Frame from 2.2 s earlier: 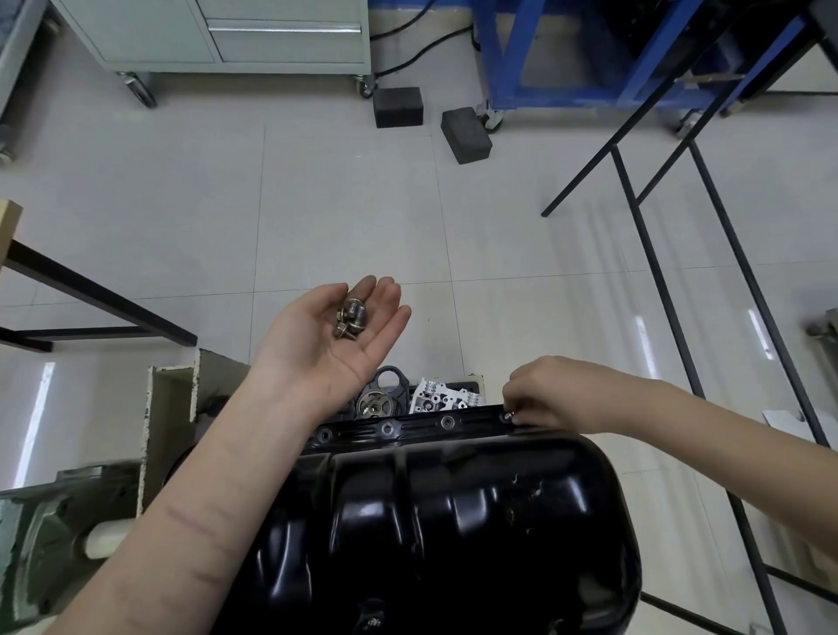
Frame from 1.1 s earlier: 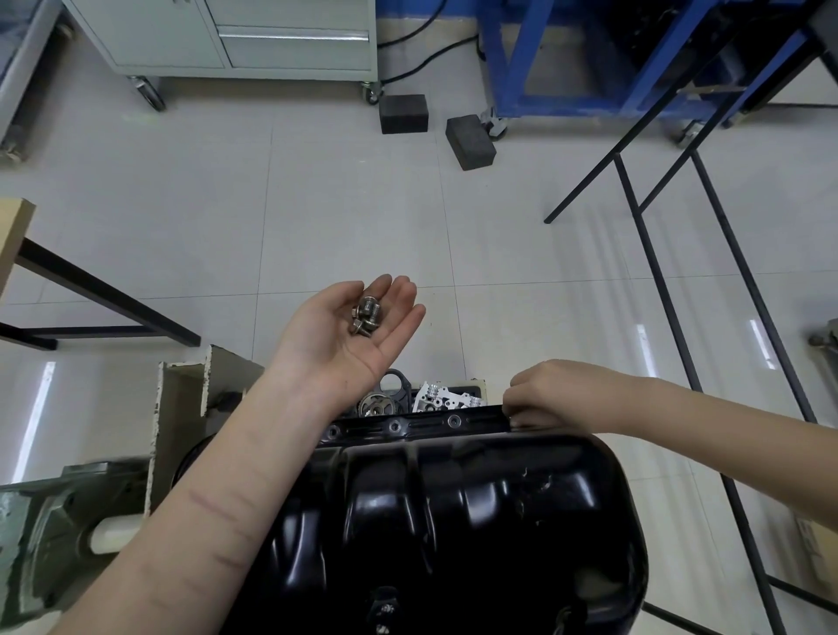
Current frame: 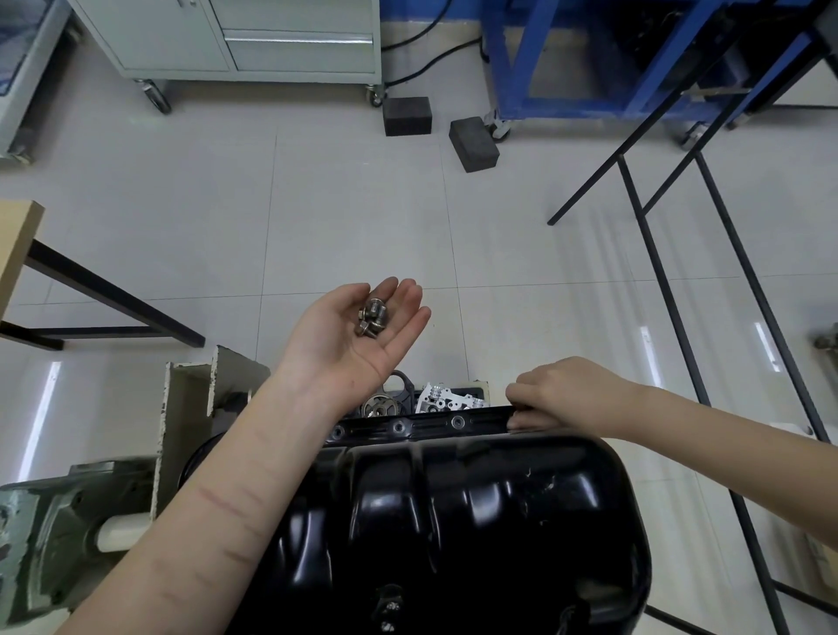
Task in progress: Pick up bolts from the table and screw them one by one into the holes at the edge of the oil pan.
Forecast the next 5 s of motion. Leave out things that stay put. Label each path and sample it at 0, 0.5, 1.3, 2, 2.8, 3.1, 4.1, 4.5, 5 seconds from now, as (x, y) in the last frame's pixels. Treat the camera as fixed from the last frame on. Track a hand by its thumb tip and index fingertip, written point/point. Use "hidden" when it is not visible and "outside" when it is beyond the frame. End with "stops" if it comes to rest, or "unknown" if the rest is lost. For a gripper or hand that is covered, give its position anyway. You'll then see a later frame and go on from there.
silver bolt: hidden hidden hidden (458, 351) (458, 421) (458, 422) hidden hidden (459, 420)
left hand: (381, 285)/(403, 284) (387, 285)/(415, 284) (367, 279)/(411, 293) stops
right hand: (498, 415)/(508, 399) (479, 349)/(487, 351) (373, 325)/(375, 321) (454, 351)/(444, 350) (460, 411)/(459, 410) (462, 415)/(460, 413) (462, 416)/(455, 417) (451, 417)/(442, 410) (454, 411)/(447, 405)

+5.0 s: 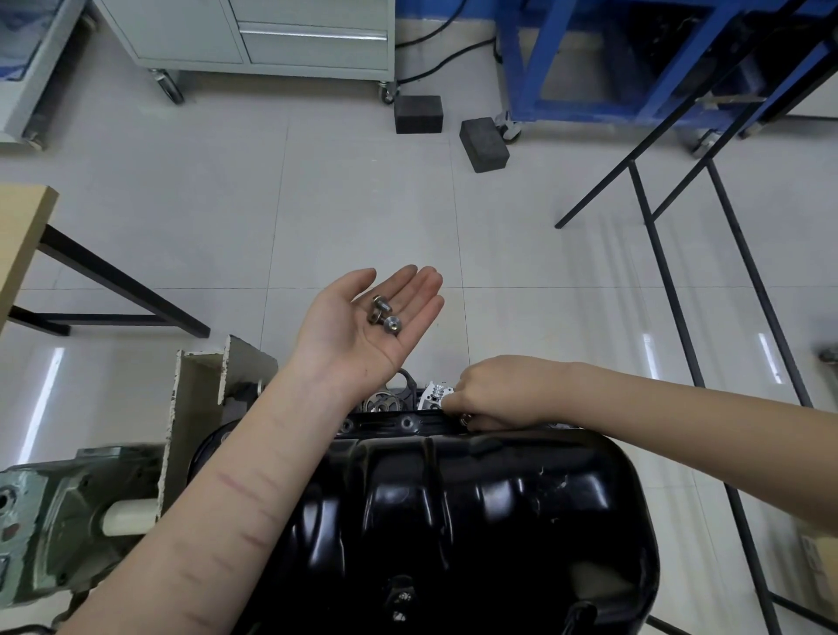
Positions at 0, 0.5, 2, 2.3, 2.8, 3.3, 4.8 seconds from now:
handful of silver bolts: (384, 316) (384, 314) (393, 316) (381, 317) (324, 302) (264, 324) (277, 340)
silver bolt: hidden hidden (388, 300) (394, 261) (408, 422) (404, 421) hidden
left hand: (384, 270)/(424, 274) (385, 270)/(423, 273) (381, 257)/(432, 271) (381, 260)/(424, 263) (328, 280)/(345, 261) (254, 280)/(275, 275) (260, 297)/(297, 295)
right hand: (462, 409)/(455, 403) (456, 415)/(456, 398) (382, 292)/(372, 283) (390, 274)/(388, 258) (411, 414)/(397, 403) (402, 416)/(400, 407) (397, 412)/(393, 415)

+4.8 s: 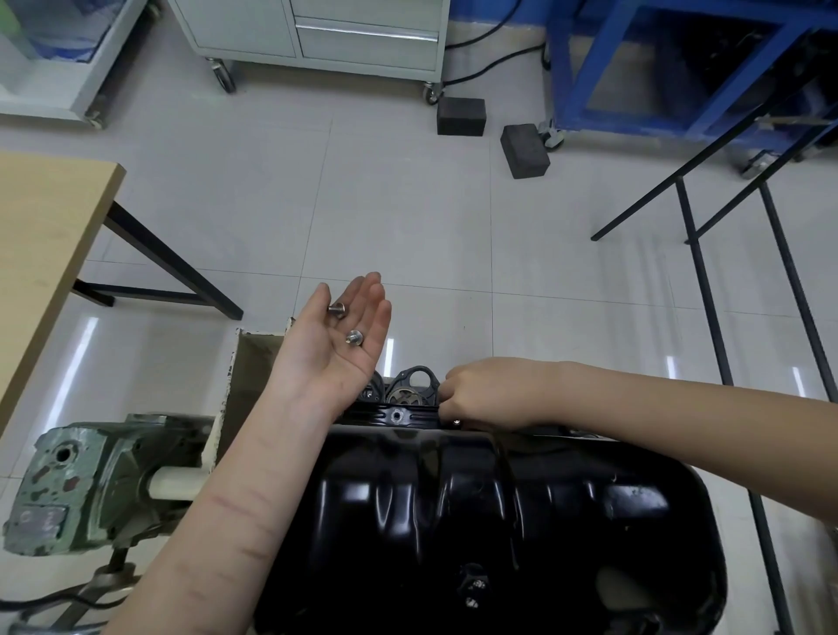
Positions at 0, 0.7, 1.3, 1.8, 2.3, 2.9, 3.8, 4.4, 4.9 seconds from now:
handful of silver bolts: (347, 325) (349, 325) (349, 324) (350, 324) (350, 325) (354, 324) (362, 325) (363, 325) (329, 299)
left hand: (333, 282)/(372, 284) (337, 282)/(375, 285) (338, 282)/(375, 284) (337, 282)/(374, 283) (339, 284)/(376, 285) (346, 276)/(376, 279) (362, 285)/(393, 283) (368, 291)/(392, 283) (335, 280)/(356, 260)
right hand: (447, 406)/(440, 410) (450, 404)/(441, 407) (445, 398)/(439, 397) (448, 407)/(445, 403) (444, 406)/(435, 401) (453, 406)/(447, 406) (450, 395)/(450, 394) (407, 326)/(425, 327) (337, 317)/(335, 318)

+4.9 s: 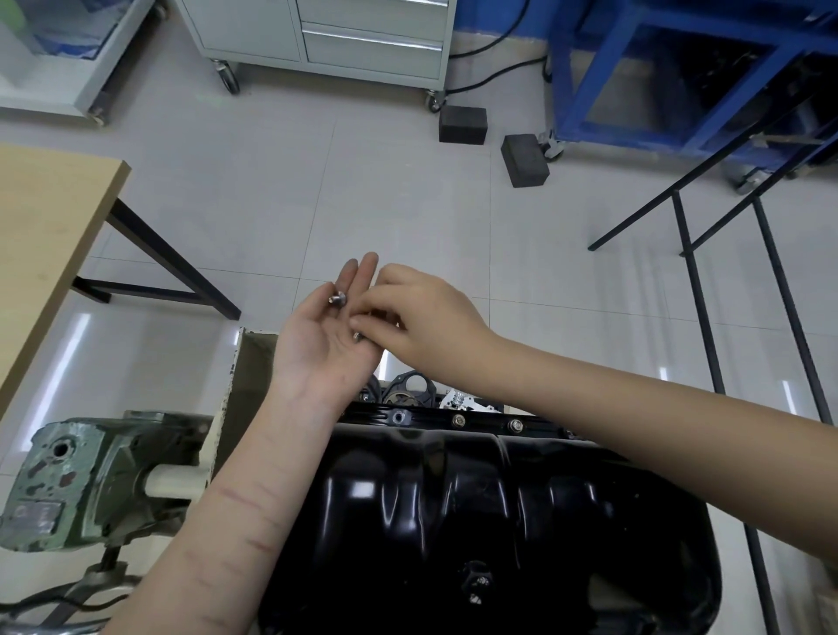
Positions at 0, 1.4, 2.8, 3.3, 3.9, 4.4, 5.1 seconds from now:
handful of silver bolts: (337, 300) (245, 316) (238, 307) (246, 311) hidden hidden hidden
silver bolt: (357, 334) (390, 413) hidden hidden hidden (397, 416) (397, 416)
left hand: (343, 282)/(365, 263) (247, 304)/(270, 278) (241, 280)/(258, 273) (248, 283)/(267, 278) (231, 334)/(248, 326) (280, 406)/(280, 391) (248, 399)/(248, 360)
right hand: (346, 318)/(342, 319) (388, 405)/(387, 398) (407, 399)/(400, 402) (390, 403)/(383, 402) (387, 405)/(378, 398) (312, 373)/(316, 373) (273, 379)/(272, 389)

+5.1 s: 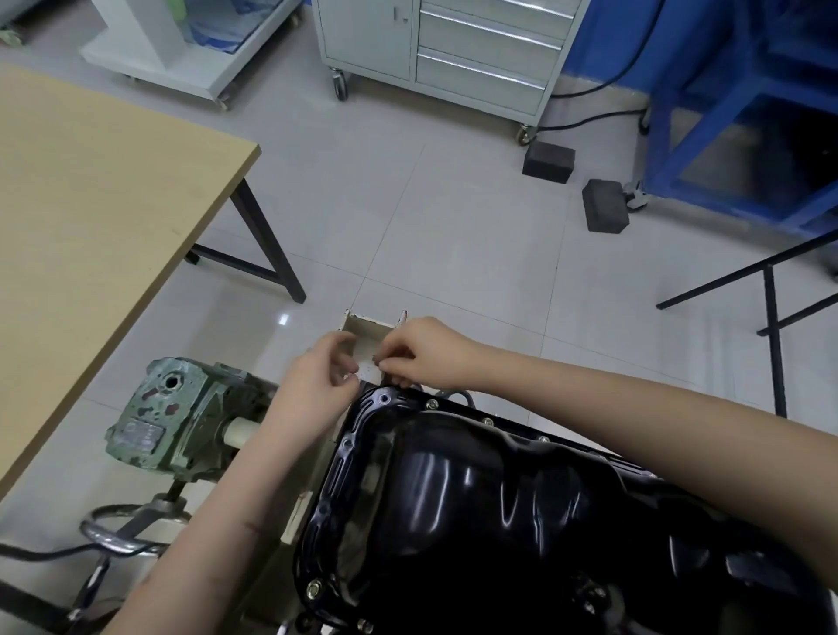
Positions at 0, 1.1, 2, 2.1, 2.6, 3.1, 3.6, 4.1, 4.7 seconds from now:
left hand: (355, 374)/(362, 338) (362, 404)/(366, 411) (374, 400)/(374, 396) (371, 409)/(374, 398) (374, 403)/(367, 390) (374, 401)/(372, 396) stops
right hand: (382, 361)/(377, 370) (386, 385)/(382, 384) (386, 384)/(383, 385) (384, 385)/(381, 383) (377, 390)/(375, 386) (379, 389)/(366, 394) (364, 398)/(364, 382) (375, 385)/(370, 384) (376, 390)/(363, 389)

